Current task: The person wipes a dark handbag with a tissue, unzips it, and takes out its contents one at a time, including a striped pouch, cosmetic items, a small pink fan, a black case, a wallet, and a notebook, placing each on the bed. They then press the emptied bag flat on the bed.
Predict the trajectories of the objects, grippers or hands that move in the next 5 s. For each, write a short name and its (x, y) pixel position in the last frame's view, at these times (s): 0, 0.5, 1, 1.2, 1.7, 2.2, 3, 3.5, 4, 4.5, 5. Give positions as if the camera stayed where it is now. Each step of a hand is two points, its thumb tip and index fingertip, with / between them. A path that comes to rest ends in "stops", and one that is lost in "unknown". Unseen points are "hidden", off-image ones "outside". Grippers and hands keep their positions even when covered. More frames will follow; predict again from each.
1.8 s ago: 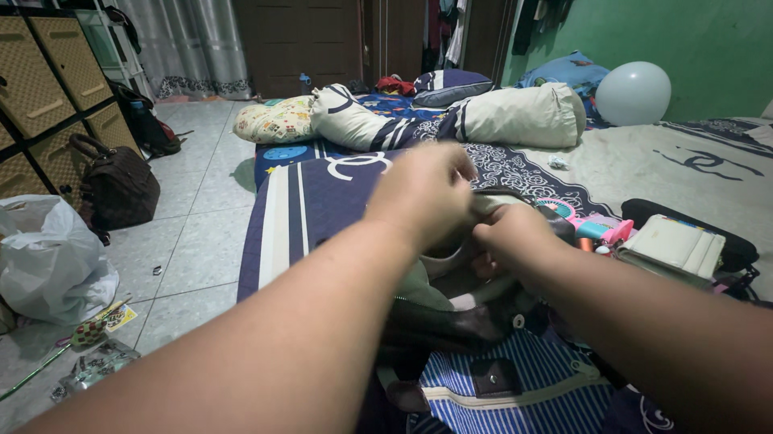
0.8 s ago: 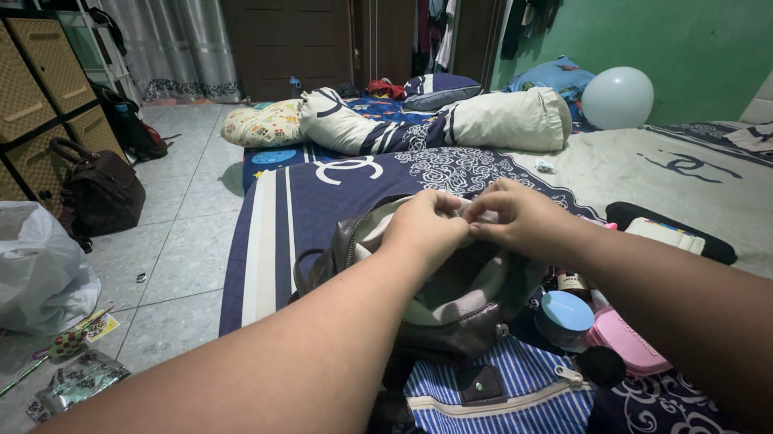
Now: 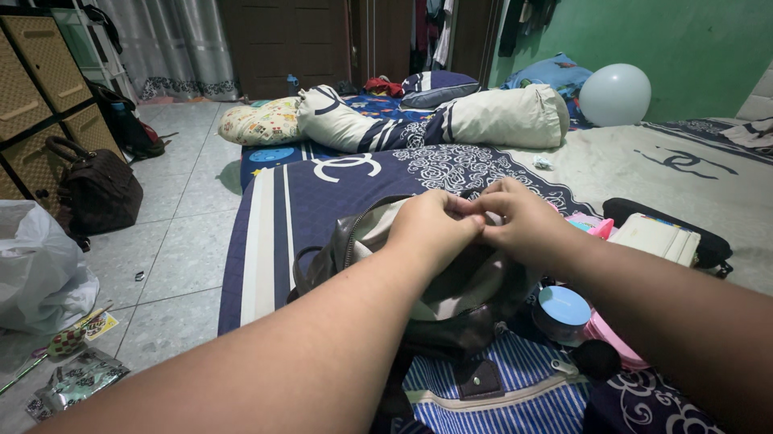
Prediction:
dark leather handbag: (437, 287) (441, 289) (431, 290) (430, 287) (430, 285) (412, 271) (392, 288) (409, 246) (398, 236) (424, 262) (417, 252)
left hand: (478, 218)/(466, 212) (467, 223)/(462, 209) (401, 211)/(402, 200) (376, 213)/(373, 200) (349, 254)/(343, 244) (337, 167)/(335, 160) (362, 207)/(378, 167) (394, 147)/(387, 117) (282, 142)/(279, 113) (407, 211)/(383, 201) (360, 194)/(330, 173)
right hand: (473, 230)/(465, 213) (473, 232)/(473, 219) (451, 238)/(459, 222) (472, 218)/(469, 217) (536, 210)/(545, 222) (532, 208)/(533, 214) (369, 226)/(370, 216) (433, 127)/(442, 139) (495, 157)/(502, 168) (501, 159)/(514, 169) (569, 172)/(570, 178)

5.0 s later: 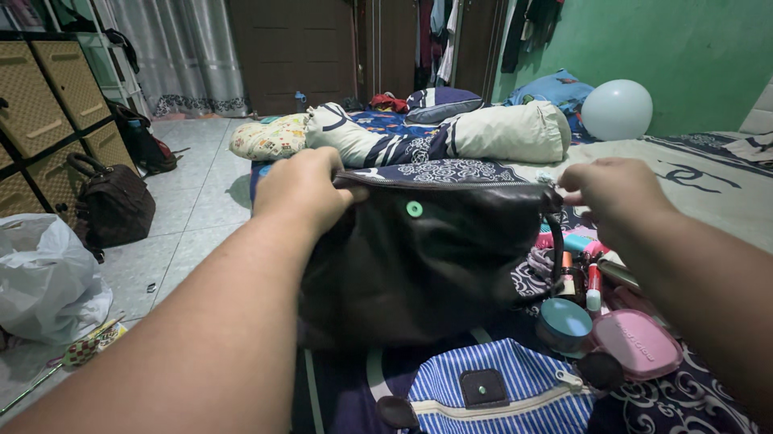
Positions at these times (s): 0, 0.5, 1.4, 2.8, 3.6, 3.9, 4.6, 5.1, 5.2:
dark leather handbag: (420, 259) (414, 299) (398, 288) (416, 269) (413, 271) (412, 270) (417, 276) (408, 274) (408, 275)
left hand: (366, 203)/(338, 184) (391, 252)/(382, 241) (359, 219)/(341, 207) (428, 273)/(399, 232) (425, 281)/(399, 244) (424, 282)/(397, 246) (395, 206)/(390, 221) (395, 245)/(401, 238) (395, 246)/(405, 236)
right hand: (567, 182)/(568, 188) (440, 220)/(457, 243) (474, 274)/(466, 222) (426, 268)/(430, 231) (422, 277)/(426, 244) (421, 278)/(426, 247) stops

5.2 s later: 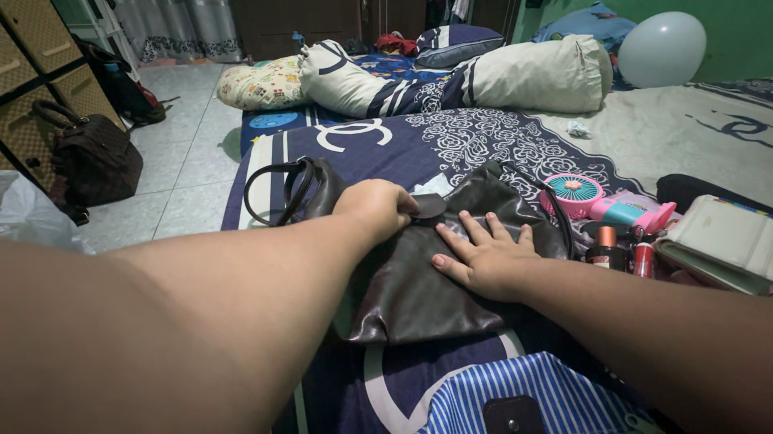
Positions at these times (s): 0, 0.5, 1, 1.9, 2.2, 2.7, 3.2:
dark leather handbag: (419, 257) (417, 257) (432, 259) (404, 251) (411, 260) stops
blue and white striped pouch: (525, 401) (525, 401) (525, 401) (462, 236) (459, 249) (452, 256) (457, 260)
left hand: (404, 222)/(415, 209) (404, 225)/(415, 222) (414, 231)/(421, 217) (447, 257)/(442, 223) (471, 262)/(428, 211) unknown
right hand: (435, 263)/(441, 228) (436, 263)/(442, 232) (536, 381)/(515, 349) (473, 245)/(470, 217) (465, 258)/(458, 205) (461, 266)/(453, 225) (459, 271)/(467, 234)

